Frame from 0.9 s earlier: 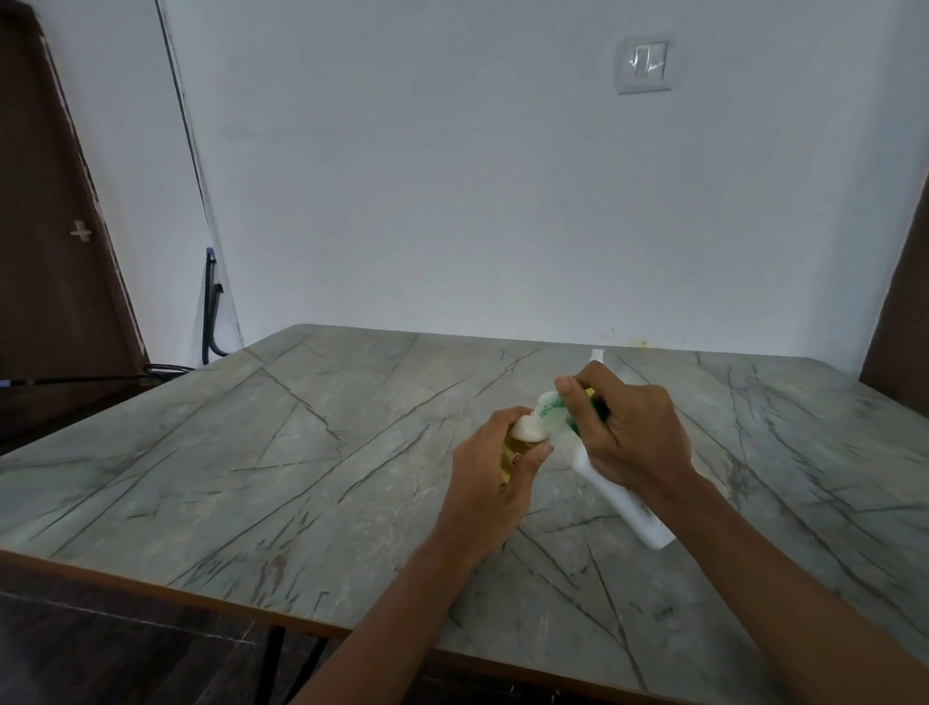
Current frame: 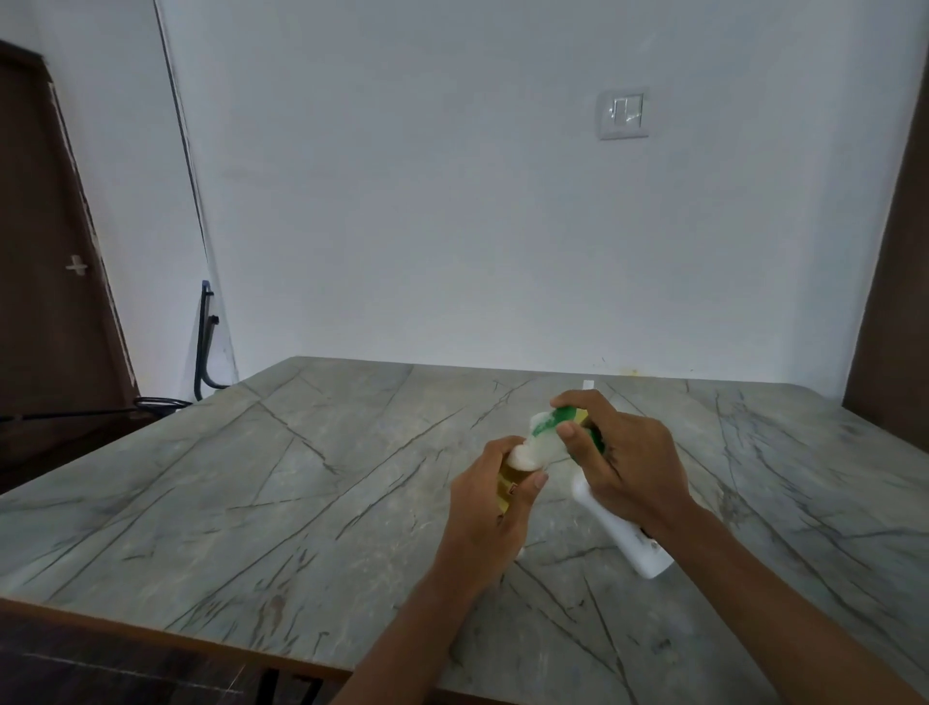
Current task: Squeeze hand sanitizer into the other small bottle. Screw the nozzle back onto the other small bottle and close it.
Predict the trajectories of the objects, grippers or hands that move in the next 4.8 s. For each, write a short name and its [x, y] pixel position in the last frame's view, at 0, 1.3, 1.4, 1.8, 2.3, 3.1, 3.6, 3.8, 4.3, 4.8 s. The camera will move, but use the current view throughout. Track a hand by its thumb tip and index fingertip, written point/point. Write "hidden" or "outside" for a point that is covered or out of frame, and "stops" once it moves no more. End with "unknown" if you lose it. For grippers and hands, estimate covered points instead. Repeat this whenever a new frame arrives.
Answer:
white Dettol pump bottle: [611, 513] [663, 495] [673, 464] [691, 401] [693, 414] [686, 419] stops
blue spray nozzle with tube: hidden hidden [624, 453] [624, 453] [624, 453] [624, 453] [614, 447] [629, 452] [624, 411] [569, 415]
left hand: [543, 468]/[532, 446] [533, 465]/[512, 440] [537, 465]/[513, 441] [536, 470]/[513, 443] [544, 463]/[524, 444] [545, 470]/[520, 444] [539, 468]/[518, 440] [538, 468]/[523, 444] stops
right hand: [571, 414]/[560, 399] [641, 510]/[651, 451] [650, 476]/[665, 432] [677, 408]/[700, 385] [679, 425]/[704, 398] [645, 450]/[645, 434] [615, 452]/[618, 441] [628, 452]/[640, 451] [632, 407]/[631, 387] [588, 412]/[574, 393]

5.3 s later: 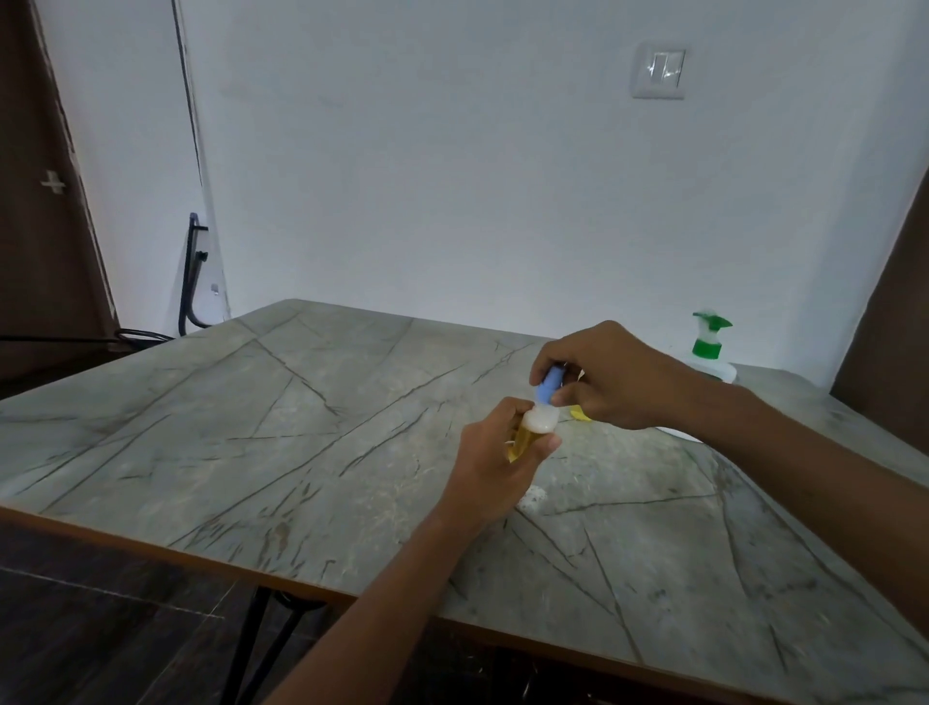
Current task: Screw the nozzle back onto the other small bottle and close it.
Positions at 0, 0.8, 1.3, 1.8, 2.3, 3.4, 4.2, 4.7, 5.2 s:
small clear bottle of yellow liquid: [524, 439] [523, 439] [522, 438] [523, 442] [524, 441] [534, 441] [521, 374] [511, 384] [511, 384]
blue spray nozzle with tube: [550, 385] [529, 396] [535, 395] [541, 400] [542, 394] [558, 392] [543, 335] [529, 347] [532, 346]
left hand: [554, 431]/[536, 408] [554, 427]/[537, 409] [553, 426]/[537, 409] [553, 427]/[536, 409] [551, 428]/[537, 411] [548, 424]/[528, 401] [528, 363]/[515, 359] [518, 372]/[503, 366] [519, 377]/[505, 365]
right hand: [557, 397]/[536, 383] [534, 403]/[529, 383] [533, 405]/[519, 374] [537, 412]/[524, 395] [525, 407]/[534, 398] [550, 360]/[555, 354] [628, 484]/[626, 481] [618, 492]/[618, 482] [699, 424]/[743, 399]

